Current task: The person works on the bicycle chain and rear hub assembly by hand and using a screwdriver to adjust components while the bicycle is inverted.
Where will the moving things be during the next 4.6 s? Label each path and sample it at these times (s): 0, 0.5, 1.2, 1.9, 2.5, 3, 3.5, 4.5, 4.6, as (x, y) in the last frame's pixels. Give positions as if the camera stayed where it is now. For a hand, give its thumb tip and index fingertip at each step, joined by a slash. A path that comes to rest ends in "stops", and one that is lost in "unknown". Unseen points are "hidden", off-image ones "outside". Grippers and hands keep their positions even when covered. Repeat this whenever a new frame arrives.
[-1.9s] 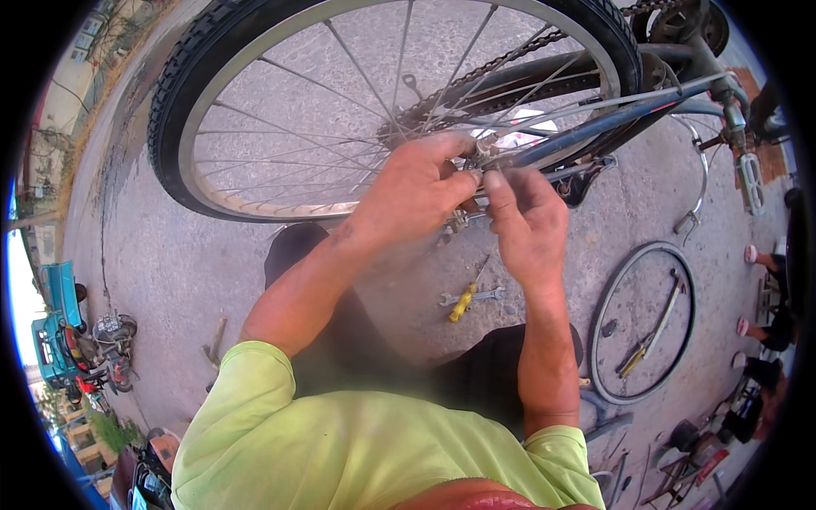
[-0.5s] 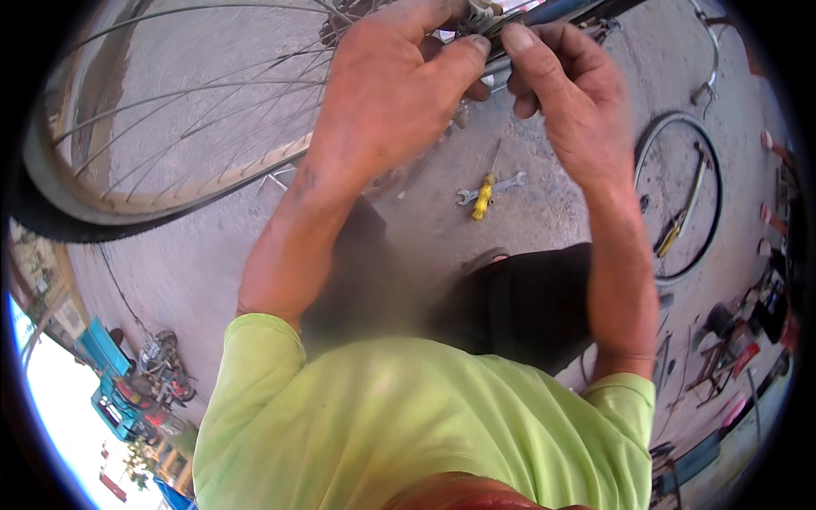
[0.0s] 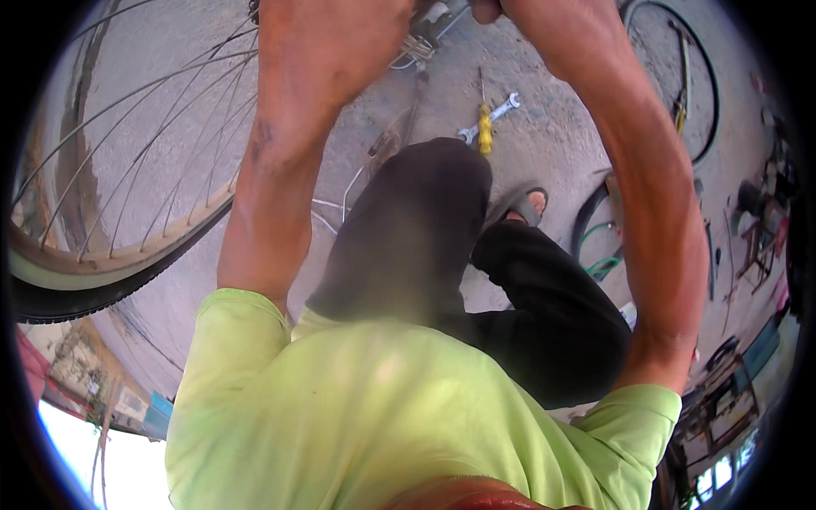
silver double-ended ring wrench: hidden (511, 222) (515, 201) (541, 162) (455, 59) (345, 32) (354, 6) (209, 11) (209, 12)
left hand: outside outside outside outside outside (404, 63)/(404, 15) (380, 38)/(433, 14) (377, 17)/outside (376, 14)/outside
right hand: outside (478, 9)/(487, 31) (499, 206)/(512, 208) (527, 160)/(530, 164) (509, 33)/(496, 41) (483, 13)/(472, 25) (483, 89)/(491, 89) outside outside

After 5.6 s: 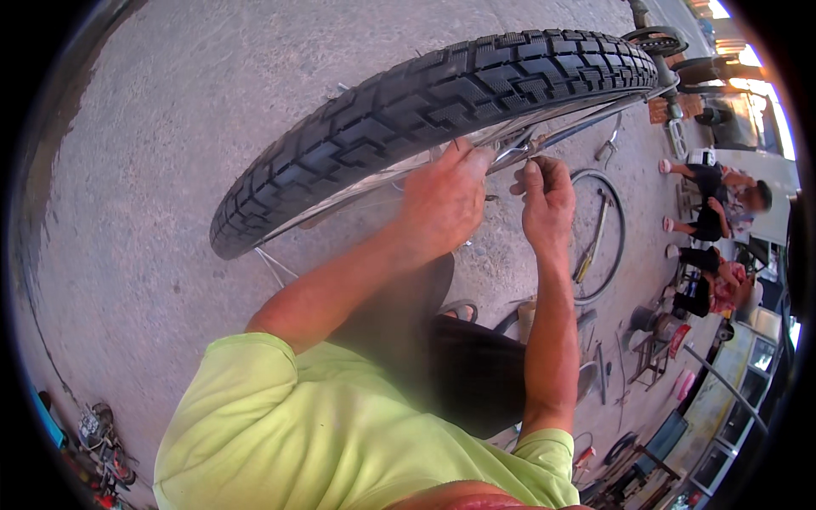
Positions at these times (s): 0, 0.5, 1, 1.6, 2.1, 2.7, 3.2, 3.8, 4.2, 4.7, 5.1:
yellow-handled screwdriver: (449, 247) (449, 247) (449, 247) (449, 247) (440, 245) (498, 230) (556, 230) (559, 226) (561, 226) stops
silver double-ended ring wrench: (497, 159) (498, 167) (502, 157) (480, 166) (476, 167) hidden hidden hidden hidden hidden hidden
right hand: (530, 165)/(527, 163) (534, 161)/(526, 161) (542, 156)/(525, 169) (533, 145)/(513, 159) (439, 266)/(451, 271) (497, 260)/(489, 249) (553, 260)/(558, 247) (557, 256)/(566, 242) (560, 257)/(570, 242) stops

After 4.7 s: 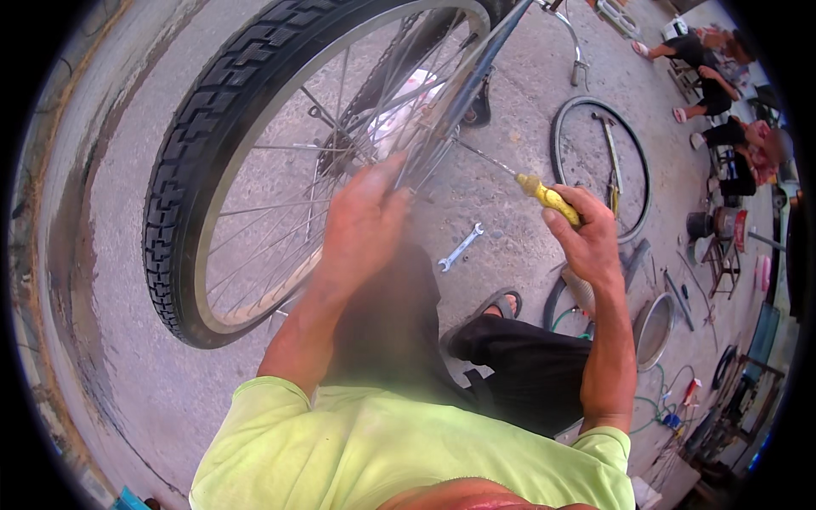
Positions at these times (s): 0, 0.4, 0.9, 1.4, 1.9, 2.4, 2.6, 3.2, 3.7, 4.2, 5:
yellow-handled screwdriver: (525, 182) (526, 180) (520, 179) (512, 182) (523, 174) (515, 176) (520, 175) (514, 135) (469, 108) (466, 103) (471, 108)
left hand: (403, 194)/(400, 156) (399, 194)/(397, 160) (400, 194)/(398, 159) (399, 195)/(397, 160) (398, 196)/(399, 159) (399, 196)/(398, 160) (394, 192)/(398, 154) (397, 193)/(399, 154) (396, 188)/(395, 147) (415, 164)/(406, 125) (411, 163)/(413, 128)
right hand: (548, 214)/(553, 193) (547, 212)/(551, 190) (546, 211)/(550, 189) (545, 211)/(548, 184) (550, 206)/(552, 180) (545, 208)/(547, 181) (548, 206)/(549, 181) (468, 166)/(477, 156) (443, 138)/(447, 136) (443, 136)/(444, 132) (445, 141)/(450, 137)

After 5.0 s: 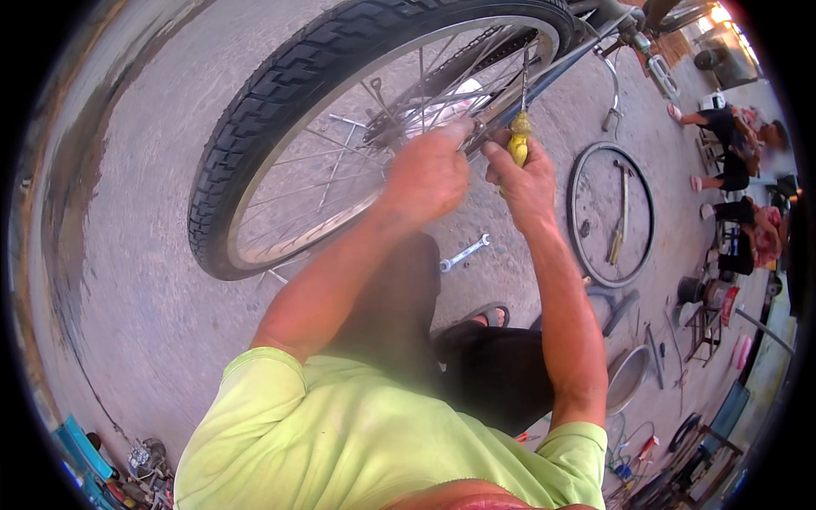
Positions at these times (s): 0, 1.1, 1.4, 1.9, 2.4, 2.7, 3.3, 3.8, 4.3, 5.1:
yellow-handled screwdriver: (522, 121) (531, 216) (530, 208) (531, 208) (533, 204) (535, 202) (538, 202) (544, 196) (538, 199) (536, 197)
right hand: (489, 144)/(493, 142) (540, 252)/(550, 219) (542, 248)/(552, 213) (542, 247)/(552, 213) (547, 242)/(550, 209) (556, 234)/(552, 216) (555, 229)/(559, 218) (566, 225)/(572, 212) (556, 227)/(556, 228) (562, 216)/(555, 217)

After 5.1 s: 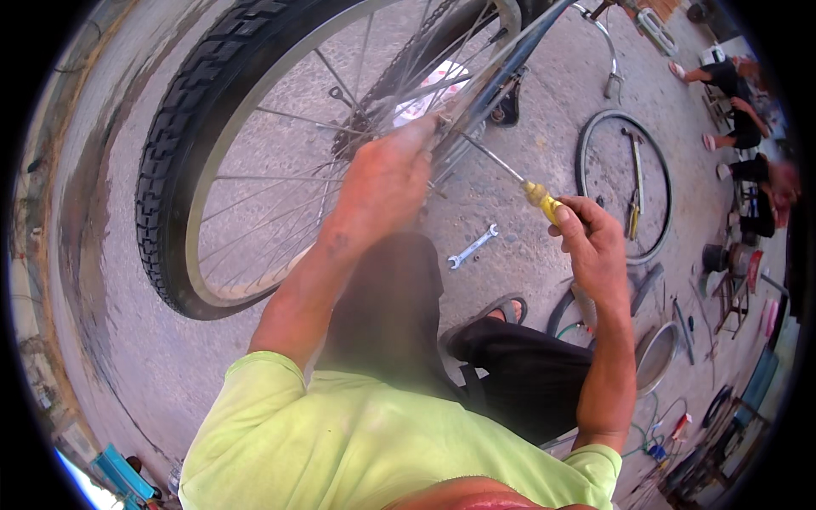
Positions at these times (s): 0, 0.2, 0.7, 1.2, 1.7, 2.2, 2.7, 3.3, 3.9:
yellow-handled screwdriver: (530, 187) (534, 188) (551, 184) (551, 181) (555, 174) (556, 173) (558, 172) (553, 173) (547, 177)
left hand: (425, 156)/(430, 124) (425, 156)/(433, 123) (434, 158)/(447, 126) (427, 157)/(445, 125) (428, 157)/(439, 128) (430, 159)/(438, 130) (431, 155)/(440, 131) (427, 154)/(440, 122) (426, 156)/(439, 123)
right hand: (560, 207)/(554, 207) (560, 208)/(557, 207) (568, 218)/(575, 200) (580, 201)/(571, 208) (600, 198)/(594, 189) (601, 205)/(601, 184) (615, 191)/(594, 195) (590, 217)/(600, 194) (595, 205)/(585, 201)

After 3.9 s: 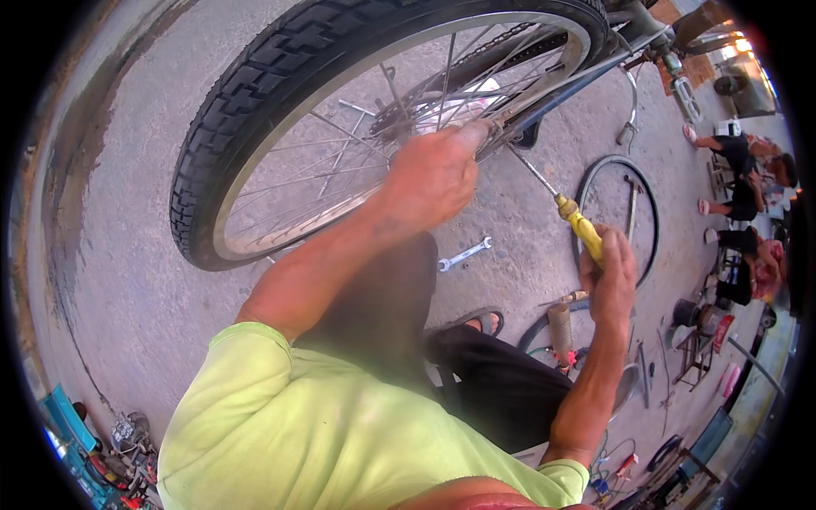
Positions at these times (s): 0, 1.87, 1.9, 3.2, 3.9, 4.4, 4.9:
right hand: (601, 237)/(591, 232) (620, 227)/(603, 217) (619, 227)/(603, 217) (618, 229)/(596, 233) (607, 234)/(598, 224) (607, 233)/(601, 222) (620, 225)/(590, 237)

